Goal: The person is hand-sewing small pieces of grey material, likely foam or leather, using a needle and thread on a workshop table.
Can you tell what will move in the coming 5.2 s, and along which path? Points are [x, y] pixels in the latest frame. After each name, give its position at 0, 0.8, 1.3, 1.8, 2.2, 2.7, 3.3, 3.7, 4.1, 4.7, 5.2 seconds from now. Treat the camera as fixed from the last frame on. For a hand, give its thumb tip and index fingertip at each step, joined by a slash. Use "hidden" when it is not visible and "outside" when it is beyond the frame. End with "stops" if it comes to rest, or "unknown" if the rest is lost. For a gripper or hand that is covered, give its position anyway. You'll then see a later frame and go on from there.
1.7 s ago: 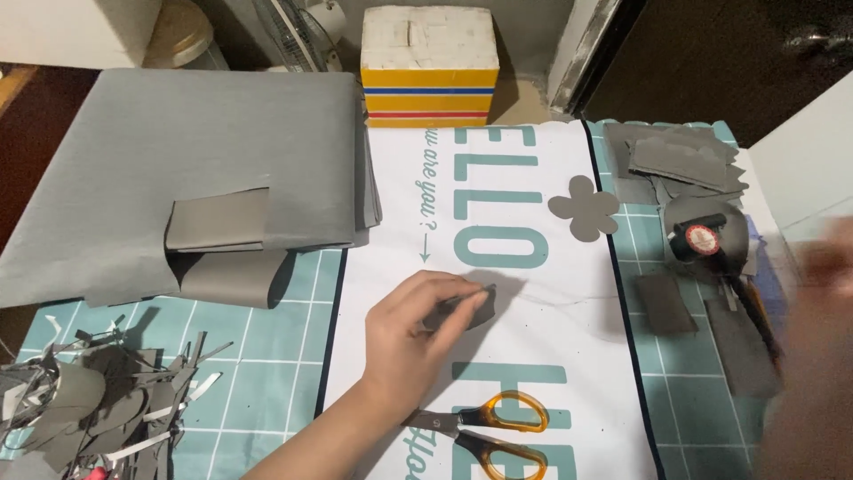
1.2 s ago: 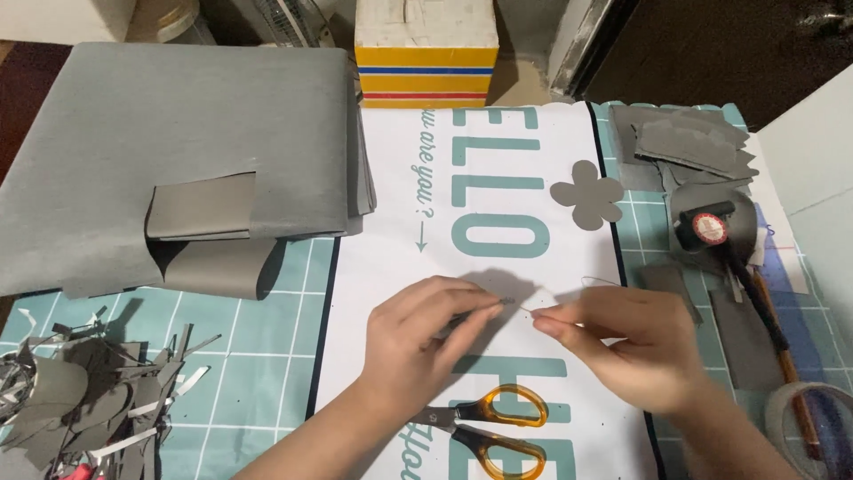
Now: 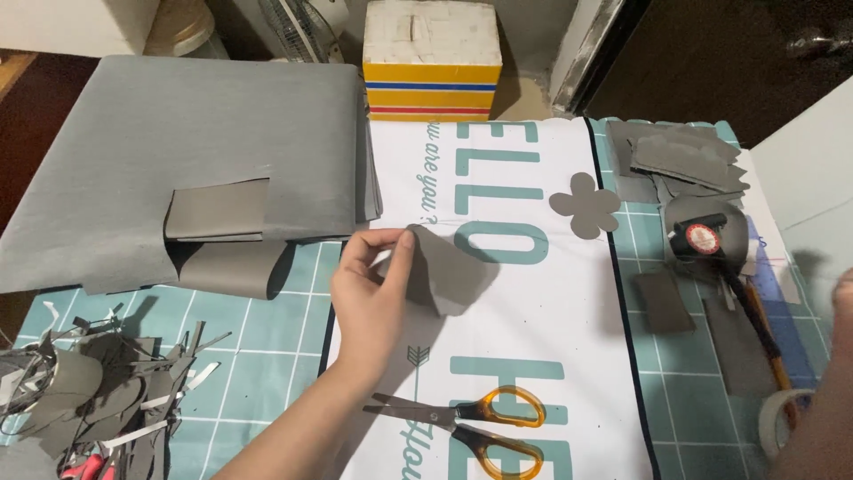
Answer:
small grey leather piece with stitched edge: [433, 271] [519, 342] [523, 355] [507, 357] [523, 347] [523, 349] [518, 351] [519, 355] [518, 352] [516, 339] [515, 339]
sewing needle with thread: hidden [511, 302] [516, 303] [502, 328] [555, 274] [524, 305] [520, 307] [519, 308] [520, 309] [521, 316] [521, 318]
left hand: [407, 241]/[405, 240] [498, 313]/[507, 316] [497, 308]/[516, 306] [500, 314]/[495, 308] [493, 309]/[498, 298] [497, 313]/[496, 303] [500, 319]/[496, 308] [502, 319]/[500, 311] [506, 322]/[503, 313] stops

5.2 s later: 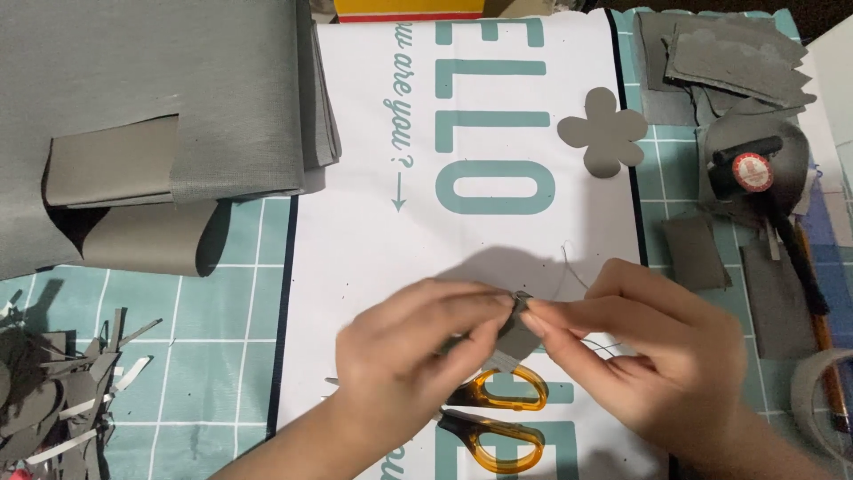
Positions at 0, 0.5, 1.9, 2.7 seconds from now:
small grey leather piece with stitched edge: [514, 339] [517, 345] [533, 308] [528, 309]
sewing needle with thread: [522, 300] [526, 294] [527, 310] [552, 300]
left hand: [493, 315]/[500, 308] [498, 304]/[496, 289] [488, 327]/[511, 316] [509, 335]/[533, 335]
right hand: [533, 312]/[546, 310] [539, 308]/[544, 303] [530, 325]/[540, 324] [581, 270]/[554, 273]

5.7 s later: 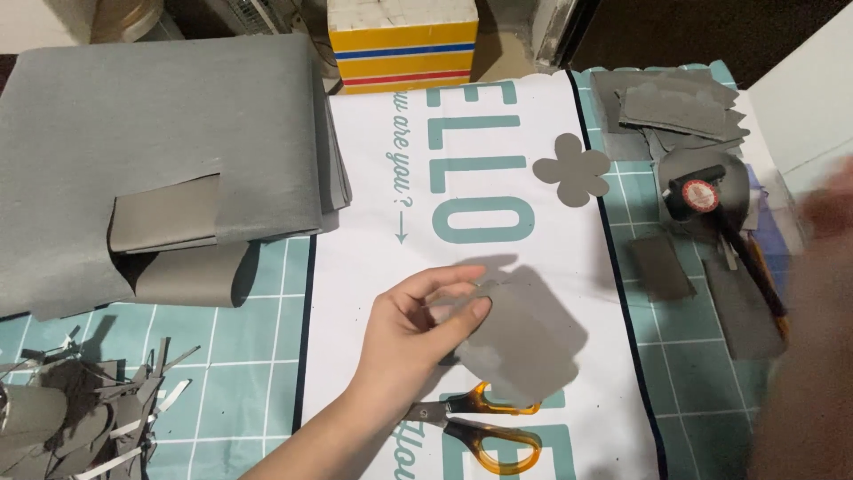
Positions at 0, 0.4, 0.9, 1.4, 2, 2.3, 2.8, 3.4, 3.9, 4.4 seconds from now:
small grey leather piece with stitched edge: [517, 340] [519, 332] [513, 338] [509, 329] [500, 303] [513, 339] [431, 378] [436, 379] [442, 389] [468, 393]
sewing needle with thread: hidden [524, 299] [509, 297] [509, 294] [532, 309] [522, 290] [494, 332] [494, 325] [499, 324] [504, 326]
left hand: [481, 305]/[483, 274] [486, 309]/[496, 286] [489, 309]/[487, 302] [491, 311]/[484, 307] [470, 299]/[469, 293] [468, 296]/[479, 295] [480, 318]/[486, 337] [487, 318]/[502, 330] [491, 322]/[502, 335] [489, 308]/[500, 331]
right hand: [805, 171]/[782, 225] [547, 305]/[543, 303] [524, 305]/[538, 311] [523, 305]/[545, 314] [521, 313]/[559, 333] [529, 300]/[543, 298] [506, 334]/[510, 329] [508, 330]/[507, 330] [513, 330]/[512, 327] [516, 334]/[530, 338]

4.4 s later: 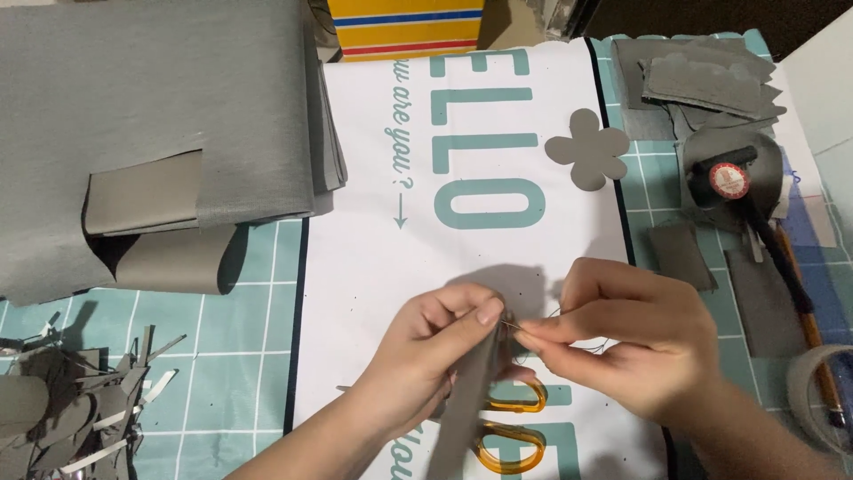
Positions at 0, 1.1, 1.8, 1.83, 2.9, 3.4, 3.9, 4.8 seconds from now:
small grey leather piece with stitched edge: [469, 396] [506, 374] [527, 368] [530, 370] [488, 314] [467, 271] [476, 269] [468, 314]
sewing needle with thread: [510, 324] [508, 296] [510, 300] [513, 301] [533, 204] hidden hidden [466, 283]
left hand: [494, 304]/[505, 329] [482, 300]/[483, 291] [506, 320]/[499, 324] [508, 322]/[501, 326] [464, 275]/[473, 258] [412, 237]/[417, 241] [423, 239]/[429, 232] [455, 260]/[465, 259]
right hand: [524, 333]/[540, 339] [524, 303]/[517, 303] [529, 311]/[526, 319] [534, 307]/[529, 324] [548, 206]/[544, 211] unknown

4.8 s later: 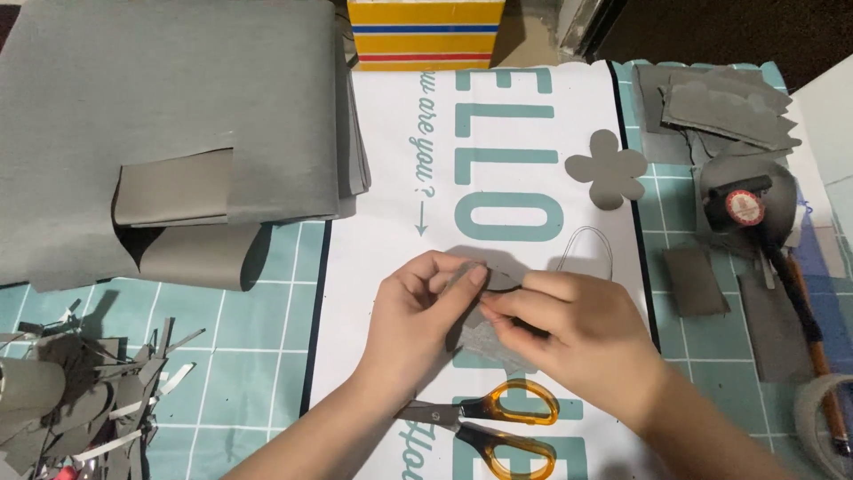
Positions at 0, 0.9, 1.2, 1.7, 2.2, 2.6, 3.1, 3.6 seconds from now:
small grey leather piece with stitched edge: [488, 327] [502, 309] [500, 308] [501, 313] [508, 276] [505, 282] [517, 277] [512, 280]
sewing needle with thread: [485, 296] [498, 269] [496, 268] [498, 270] [502, 280] [500, 277] [507, 281] [494, 273]
left hand: [478, 273]/[487, 273] [469, 271]/[479, 259] [469, 273]/[476, 260] [472, 277]/[478, 263] [483, 297]/[477, 289] [483, 297]/[477, 283] [486, 304]/[495, 297] [491, 306]/[494, 291]
right hand: [501, 314]/[494, 312] [526, 281]/[521, 289] [525, 279]/[519, 288] [527, 280]/[519, 289] [525, 289]/[521, 297] [522, 288]/[516, 295] [526, 289]/[522, 299] [520, 288]/[521, 305]

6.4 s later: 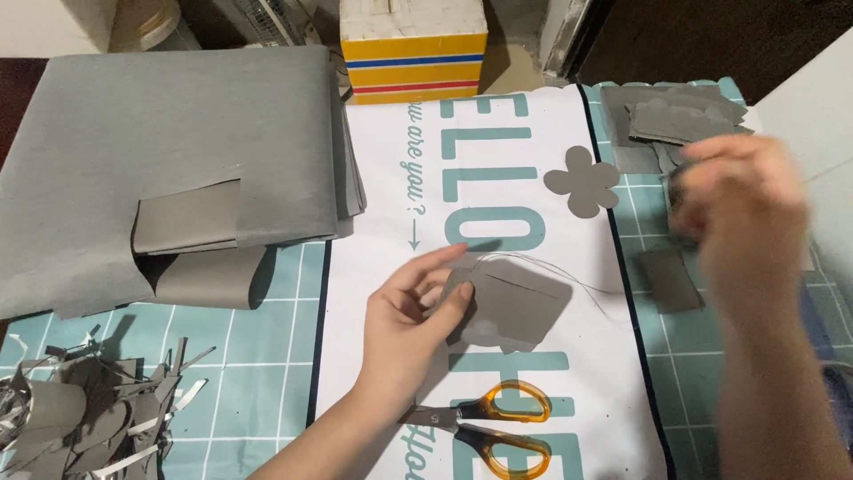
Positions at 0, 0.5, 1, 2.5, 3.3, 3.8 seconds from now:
small grey leather piece with stitched edge: [507, 308] [494, 310] [492, 311] [490, 277] [480, 288] [481, 272]
sewing needle with thread: [674, 171] [485, 276] [487, 277] [480, 284] [481, 284] [511, 252]
left hand: [464, 288]/[465, 252] [467, 286]/[472, 269] [467, 288]/[465, 282] [466, 303]/[462, 300] [472, 303]/[470, 300] [450, 275]/[447, 265]
right hand: [706, 188]/[699, 186] [507, 285]/[504, 280] [505, 288]/[509, 285] [495, 296]/[496, 295] [492, 293]/[494, 293] [524, 257]/[522, 264]

